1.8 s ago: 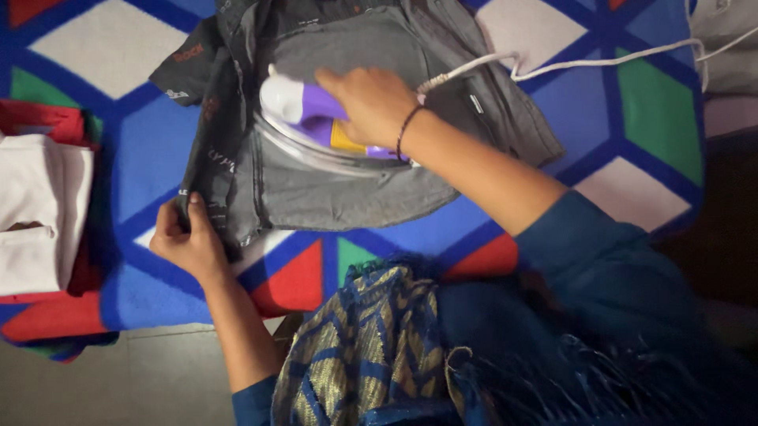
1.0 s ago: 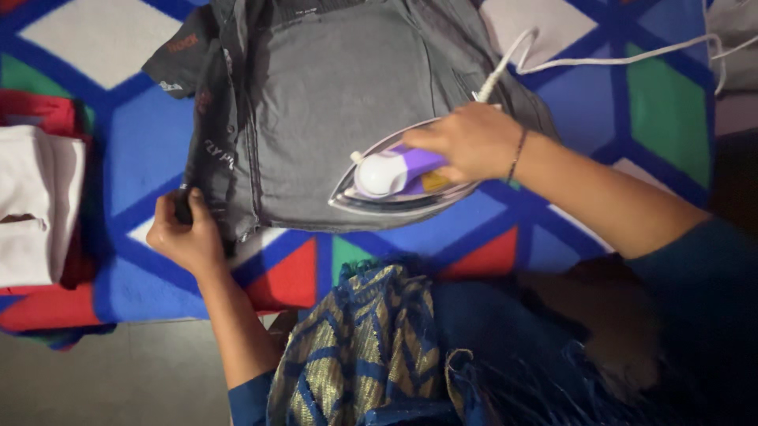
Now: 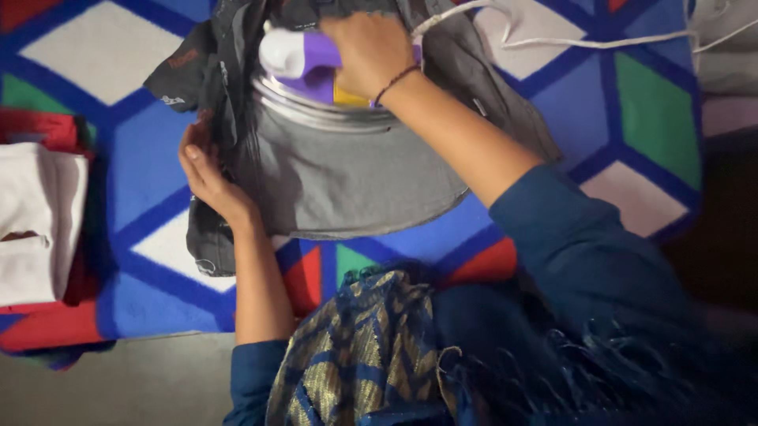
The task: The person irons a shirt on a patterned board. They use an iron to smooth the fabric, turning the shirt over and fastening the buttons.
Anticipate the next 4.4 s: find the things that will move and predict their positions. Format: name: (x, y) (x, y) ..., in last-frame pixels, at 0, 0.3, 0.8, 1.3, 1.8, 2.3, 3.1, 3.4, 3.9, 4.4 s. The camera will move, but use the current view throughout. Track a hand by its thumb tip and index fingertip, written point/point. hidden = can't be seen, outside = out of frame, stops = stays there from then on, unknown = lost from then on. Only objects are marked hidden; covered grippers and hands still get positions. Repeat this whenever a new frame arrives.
purple and white iron: (332, 77) (352, 57) (359, 196) (341, 73) (346, 147) (416, 178) (408, 117) (406, 94) (444, 112) (388, 42)
left hand: (190, 149)/(194, 126) (198, 144)/(204, 119) (177, 157)/(192, 125) (177, 159)/(197, 126) (167, 161)/(192, 127) (242, 137)/(227, 120) (316, 149)/(282, 112) stops
right hand: (332, 66)/(332, 41) (361, 43)/(356, 17) (359, 203)/(353, 165) (343, 60)/(338, 41) (341, 149)/(346, 120) (421, 195)/(412, 152) unknown

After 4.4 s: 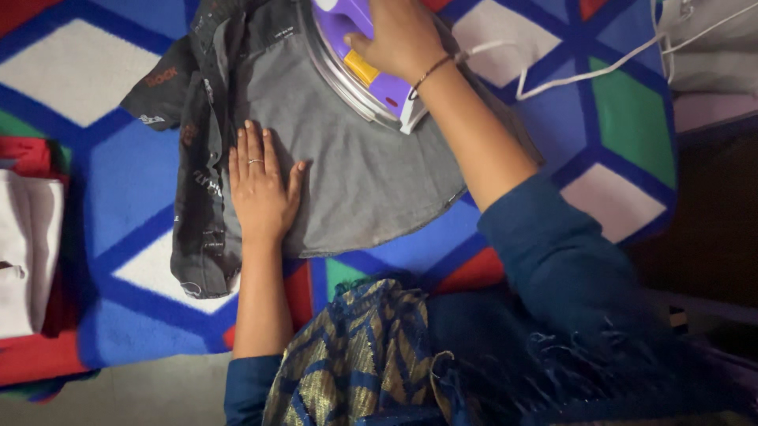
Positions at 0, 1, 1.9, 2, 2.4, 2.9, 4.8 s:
purple and white iron: (367, 57) (366, 199) (322, 130) (338, 166) (384, 206) (398, 79) hidden
left hand: (303, 164)/(262, 128) (197, 164)/(211, 132) (163, 176)/(188, 132) (163, 177)/(191, 132) (245, 156)/(228, 134) (282, 162)/(247, 134) (283, 161)/(248, 134)
right hand: (350, 34)/outside (372, 212)/(354, 165) (328, 128)/(320, 103) (337, 170)/(331, 137) (390, 223)/(380, 176) (407, 63)/(411, 39) unknown

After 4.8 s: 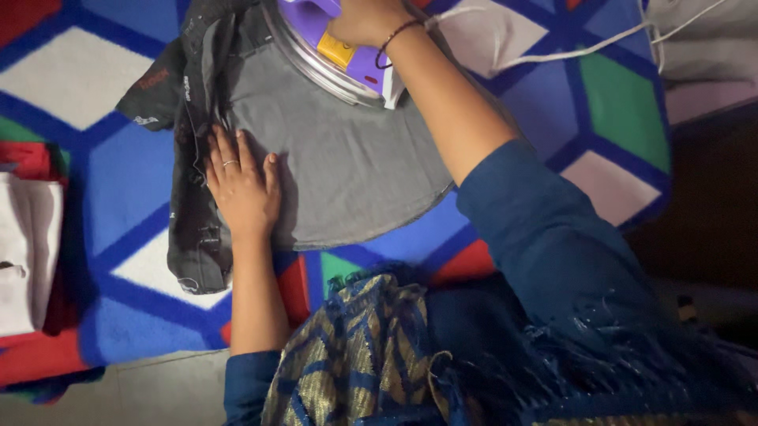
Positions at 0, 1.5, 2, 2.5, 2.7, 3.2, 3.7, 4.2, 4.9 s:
purple and white iron: hidden (369, 207) (387, 87) (361, 75) (365, 90) (365, 164) (297, 52) (312, 131) (384, 199)
left hand: (272, 157)/(237, 132) (185, 164)/(201, 131) (241, 151)/(223, 130) (298, 166)/(255, 134) (289, 165)/(250, 134) (256, 185)/(220, 158) (247, 189)/(218, 166) (207, 196)/(196, 167) (220, 190)/(197, 168)

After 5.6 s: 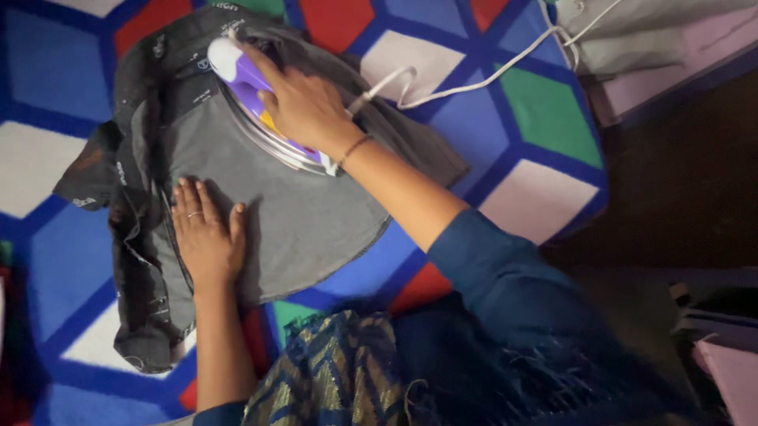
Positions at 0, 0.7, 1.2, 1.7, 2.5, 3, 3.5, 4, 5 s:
purple and white iron: (272, 109) (368, 174) (274, 106) (233, 101) (320, 233) (300, 127) (226, 135) (268, 247) (208, 165)
left hand: (240, 205)/(196, 181) (239, 205)/(195, 182) (239, 207)/(195, 184) (188, 206)/(171, 187) (174, 214)/(171, 192) (207, 258)/(171, 242) (199, 256)/(171, 238) (198, 266)/(168, 246) (198, 263)/(168, 242)
right hand: (263, 98)/(248, 44) (361, 172)/(365, 112) (268, 98)/(257, 36) (216, 82)/(200, 27) (322, 248)/(290, 199) (296, 123)/(281, 66) (216, 134)/(194, 90) (273, 245)/(244, 199) (211, 154)/(193, 118)

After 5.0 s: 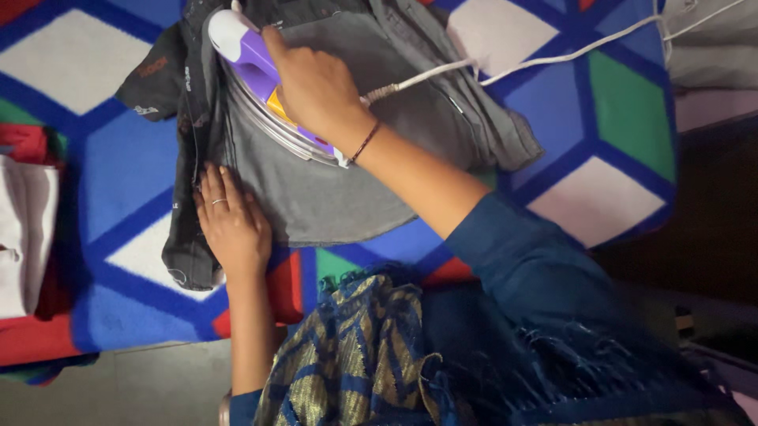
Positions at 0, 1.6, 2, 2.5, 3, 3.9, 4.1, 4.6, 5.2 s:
purple and white iron: (278, 95) (459, 164) (392, 184) (316, 111) (308, 60) (386, 146) (380, 93) (319, 51) (337, 185)
left hand: (247, 195)/(222, 168) (244, 190)/(219, 160) (205, 193)/(186, 168) (222, 194)/(197, 169) stops
right hand: (284, 83)/(275, 39) (467, 185)/(444, 145) (405, 187)/(389, 163) (315, 103)/(318, 85) (314, 51)/(308, 28) (385, 161)/(386, 123) (385, 91)/(392, 70) (323, 40)/(326, 30) (342, 185)/(335, 159)

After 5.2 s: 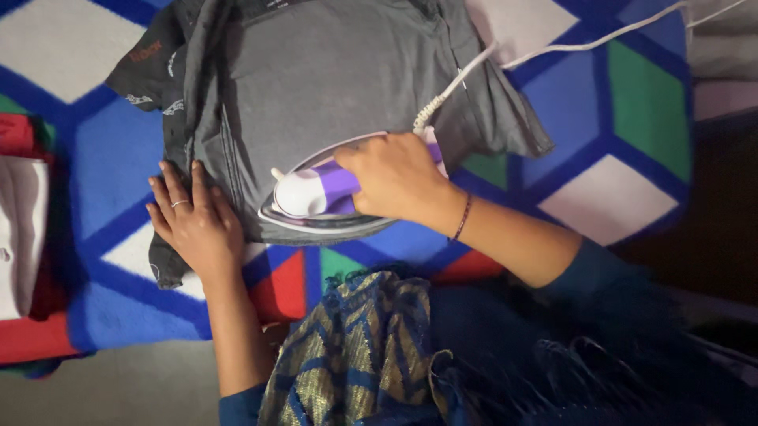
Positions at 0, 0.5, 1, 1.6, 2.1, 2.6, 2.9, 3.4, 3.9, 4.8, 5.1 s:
purple and white iron: (343, 187) (312, 57) (322, 96) (376, 185) (357, 40) (357, 54) (358, 63) (389, 159) (406, 165) (364, 80) (412, 160)
left hand: (215, 190)/(196, 163) (215, 190)/(196, 162) (216, 190)/(197, 163) (216, 188)/(195, 162) (284, 155)/(251, 121) (472, 232)/(469, 184) (473, 251)/(476, 204) (240, 167)/(242, 140) (271, 148)/(245, 111) (263, 146)/(235, 111) (263, 145)/(236, 110)
right hand: (348, 187)/(341, 160) (316, 42)/(316, 26) (323, 89)/(324, 73) (376, 196)/(378, 165) (362, 37)/(366, 20) unknown

